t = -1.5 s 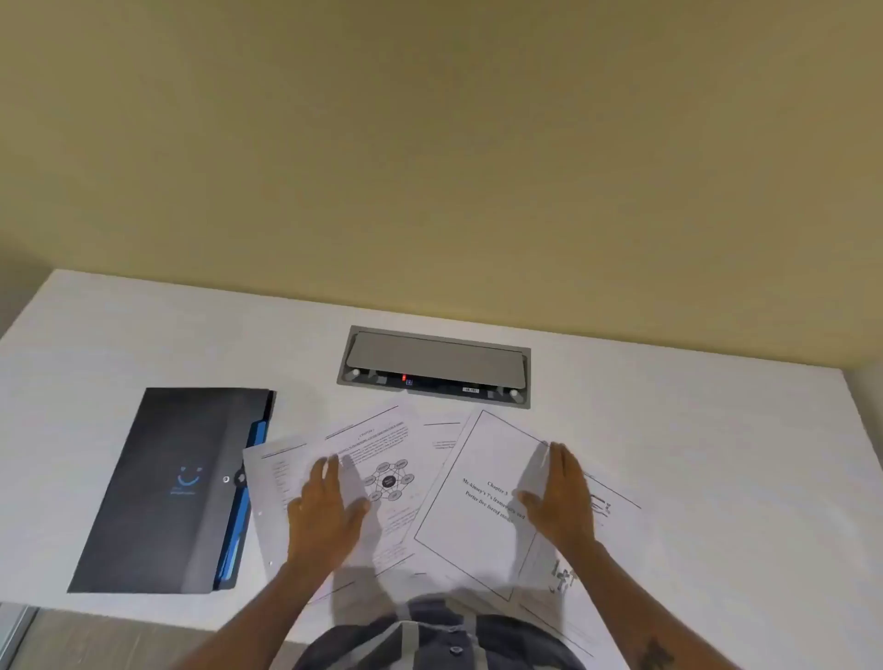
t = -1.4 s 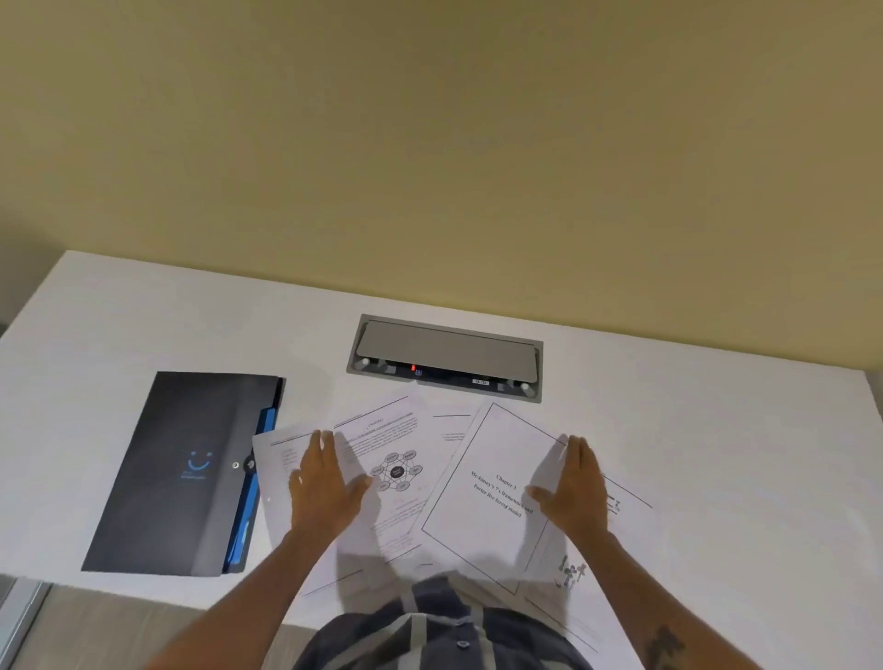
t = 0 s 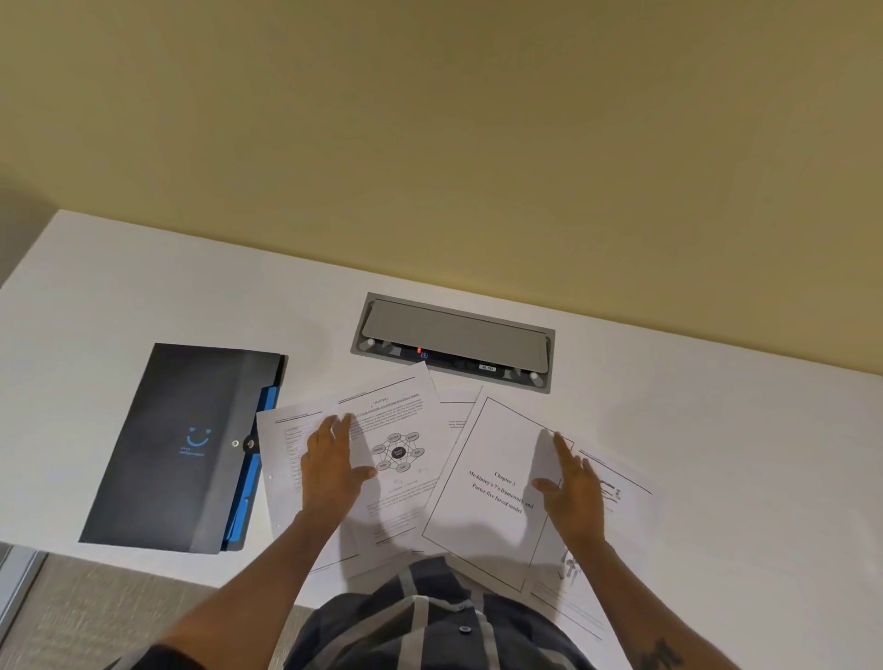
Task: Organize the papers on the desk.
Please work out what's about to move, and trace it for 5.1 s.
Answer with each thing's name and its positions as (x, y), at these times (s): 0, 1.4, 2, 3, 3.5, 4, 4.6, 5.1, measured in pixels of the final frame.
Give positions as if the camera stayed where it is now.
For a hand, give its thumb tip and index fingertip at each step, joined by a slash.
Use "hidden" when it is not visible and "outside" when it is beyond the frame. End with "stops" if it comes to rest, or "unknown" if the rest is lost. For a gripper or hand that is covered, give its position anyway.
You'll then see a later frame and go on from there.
bordered chapter title sheet: (497, 486) (489, 490) (424, 469) (418, 472) (423, 487) (426, 499) (413, 523) (422, 528)
sheet with spinner and clip art: (596, 539) (596, 539) (596, 539) (585, 537) (583, 548) (582, 528) (512, 503) (532, 527)
left hand: (380, 469)/(351, 419) (359, 426)/(349, 400) (372, 423)/(369, 434) (369, 439)/(361, 430) (372, 449)/(363, 446) (379, 444)/(379, 425) (391, 465)/(399, 430) (376, 454)/(385, 442)
right hand: (534, 481)/(557, 436) (524, 451)/(551, 415) (458, 425)/(477, 389) (600, 545)/(657, 489) (614, 548)/(643, 523) (633, 492)/(630, 504) (566, 459)/(561, 471) (529, 467)/(520, 452)

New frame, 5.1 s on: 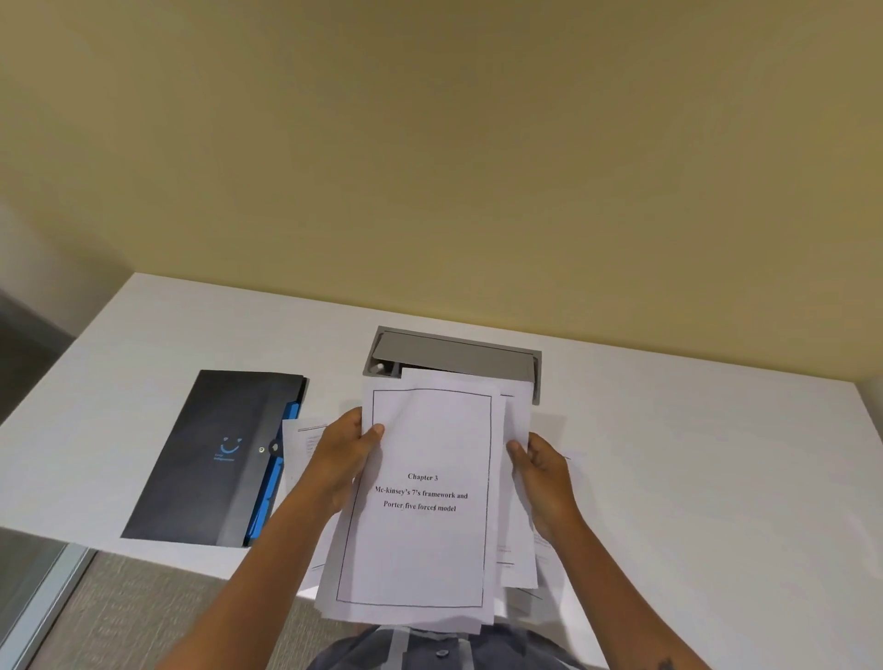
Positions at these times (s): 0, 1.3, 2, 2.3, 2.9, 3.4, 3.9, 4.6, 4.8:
bordered chapter title sheet: (421, 497) (402, 506) (409, 494) (406, 493) (408, 483) (415, 518) (392, 539) (333, 562) (334, 555)
text sheet with headings and lists: (541, 580) (524, 496) (532, 494) (540, 505) (514, 483) hidden hidden hidden hidden
sheet with text paragraphs: (471, 436) (471, 436) (471, 436) (471, 436) (471, 436) (471, 436) (471, 436) (440, 476) (440, 477)
left hand: (381, 427)/(388, 417) (342, 468)/(339, 469) (351, 456)/(344, 451) (349, 454)/(346, 449) (350, 442)/(356, 431) (358, 476)/(358, 467) (335, 512)/(331, 499) (267, 573)/(268, 560) (266, 564)/(270, 549)
right hand: (513, 446)/(505, 434) (532, 498)/(576, 447) (546, 519)/(562, 465) (547, 514)/(602, 474) (550, 450)/(550, 445) (465, 470)/(455, 463) (452, 463)/(442, 475) (451, 480)/(475, 406) (450, 480)/(472, 417)

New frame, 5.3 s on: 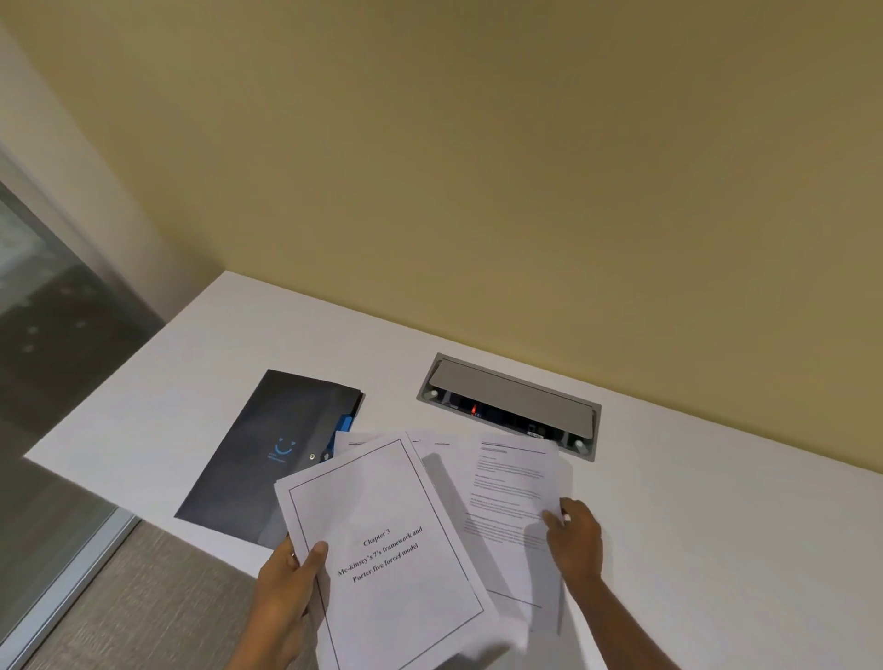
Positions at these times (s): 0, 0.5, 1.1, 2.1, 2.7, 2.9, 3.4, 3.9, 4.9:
bordered chapter title sheet: (384, 555) (406, 527) (403, 553) (344, 566) (347, 557) (346, 560) (341, 562) (333, 567) (382, 538)
sheet with text paragraphs: (508, 522) (517, 501) hidden hidden hidden hidden hidden hidden hidden
table of contents sheet: (370, 442) (370, 442) (370, 442) (389, 455) (394, 454) (408, 483) (407, 488) (404, 493) (443, 491)
left hand: (321, 547)/(323, 529) (349, 509)/(355, 496) (349, 526)/(355, 515) (289, 560)/(283, 545) (292, 552)/(288, 537) (291, 555)/(286, 538) (286, 560)/(281, 542) (279, 569)/(271, 549) (330, 524)/(332, 519)
right hand: (548, 519)/(552, 515) (553, 480)/(543, 478) (448, 507)/(438, 499) (404, 481)/(434, 421) (408, 482)/(414, 438) (413, 489)/(410, 446) (400, 478)/(426, 419) (401, 481)/(423, 419) (447, 460)/(434, 457)

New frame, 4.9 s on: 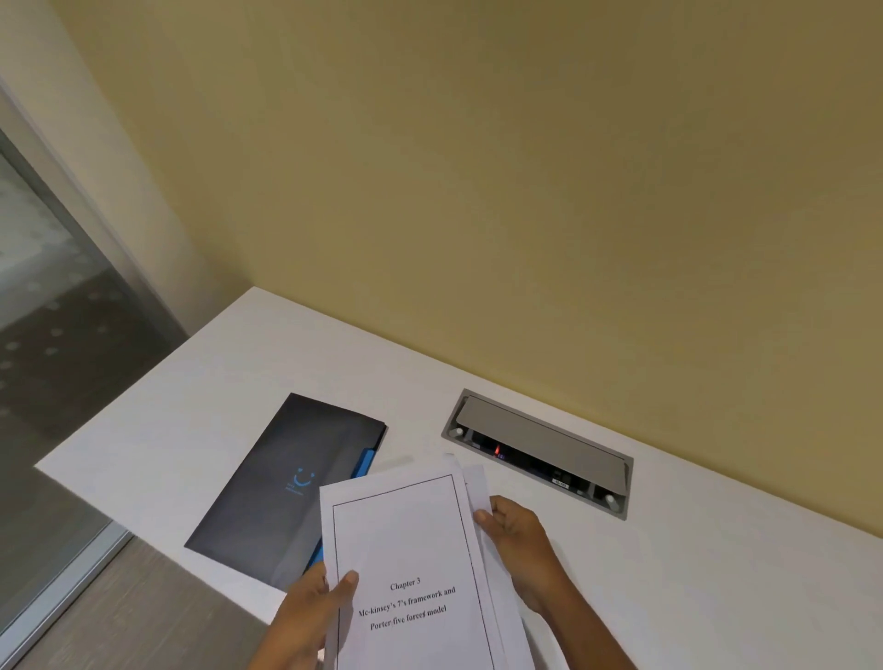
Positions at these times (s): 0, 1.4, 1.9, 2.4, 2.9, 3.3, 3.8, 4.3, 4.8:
bordered chapter title sheet: (408, 597) (361, 613) (401, 597) (439, 598) (463, 609) (494, 569) (532, 572) (537, 554) (522, 520)
sheet with dark pictures: hidden (442, 550) (492, 567) (524, 585) hidden hidden hidden hidden hidden
left hand: (355, 576)/(356, 570) (308, 616)/(305, 596) (348, 583)/(346, 569) (385, 573)/(367, 566) (402, 573)/(396, 573) (439, 530)/(435, 515) (475, 521)/(471, 499) (481, 523)/(487, 499) (470, 497)/(473, 475)
right hand: (481, 515)/(468, 510) (453, 550)/(467, 487) (497, 538)/(486, 531) (513, 548)/(498, 541) (530, 549)/(507, 552) (551, 561)/(550, 544) (593, 564)/(595, 542) (585, 562)/(599, 536) (567, 593)/(563, 565)

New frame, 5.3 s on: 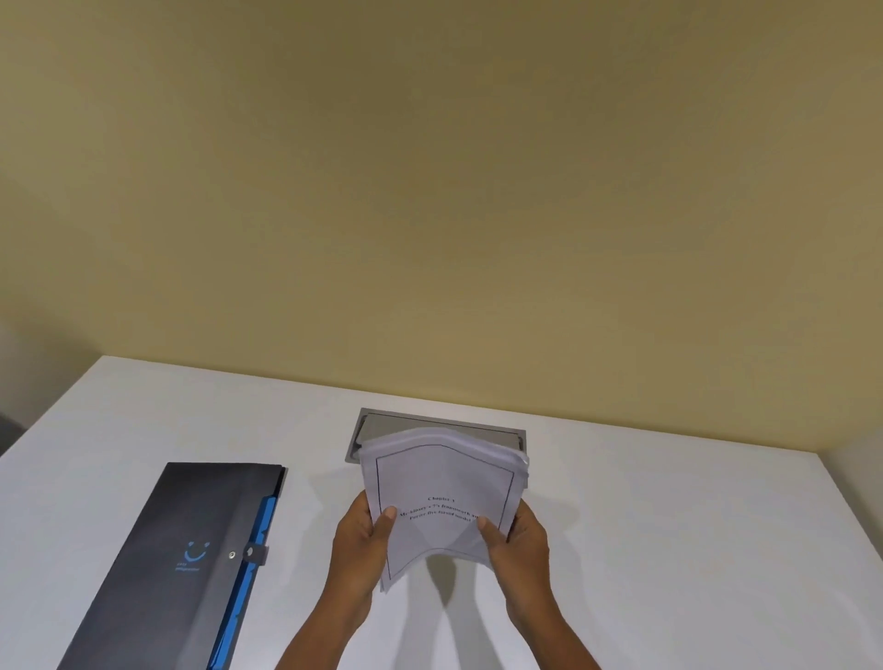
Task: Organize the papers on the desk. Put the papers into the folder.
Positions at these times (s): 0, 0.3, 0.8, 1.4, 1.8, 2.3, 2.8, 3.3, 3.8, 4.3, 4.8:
black and blue smiley folder: (178, 566) (178, 566) (178, 566) (178, 566) (177, 566) (173, 559) (298, 559) (396, 550) (408, 551) (418, 553) (429, 579)
bordered chapter title sheet: (441, 508) (441, 534) (440, 540) (467, 621) (476, 634) (482, 635) (490, 559) (473, 547) (439, 549) (418, 539) (464, 563)
left hand: (391, 506)/(391, 484) (399, 547)/(394, 519) (389, 551)/(392, 524) (257, 594)/(256, 590) (236, 627)/(203, 586) (209, 585)/(211, 533) (275, 559)/(285, 518) (398, 564)/(399, 523) (405, 566)/(394, 530) (398, 566)/(395, 528) (454, 589)/(445, 551)
right hand: (484, 523)/(488, 496) (473, 561)/(480, 535) (473, 560)/(476, 540) (502, 623)/(505, 613) (507, 653)/(517, 650) (519, 657)/(527, 648) (532, 572)/(535, 561) (494, 532)/(504, 514) (452, 535)/(459, 511) (412, 545)/(434, 517) (467, 568)/(474, 556)

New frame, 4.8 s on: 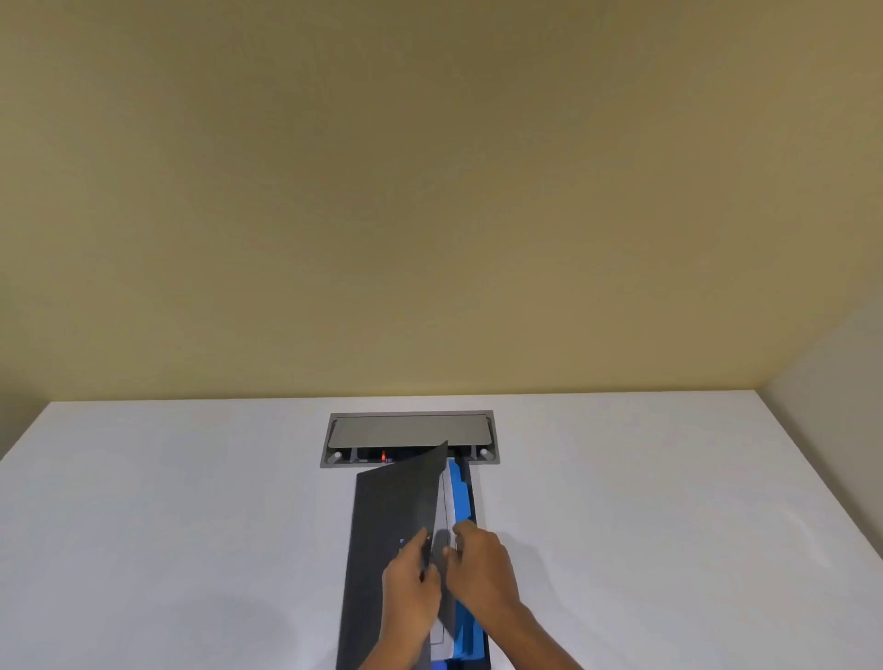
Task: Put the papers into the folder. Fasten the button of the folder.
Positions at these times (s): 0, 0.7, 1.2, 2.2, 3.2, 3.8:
black and blue smiley folder: (411, 560) (399, 574) (393, 567) (393, 560) (255, 571) (232, 483)
left hand: (436, 565)/(424, 532) (416, 614)/(396, 553) (407, 617)/(385, 550) (391, 590)/(362, 545) (188, 601)/(196, 602) (181, 492)/(176, 504)
right hand: (445, 542)/(451, 530) (494, 586)/(489, 581) (451, 568)/(450, 569) (450, 560)/(459, 561) (335, 576)/(330, 575) (279, 497)/(294, 484)

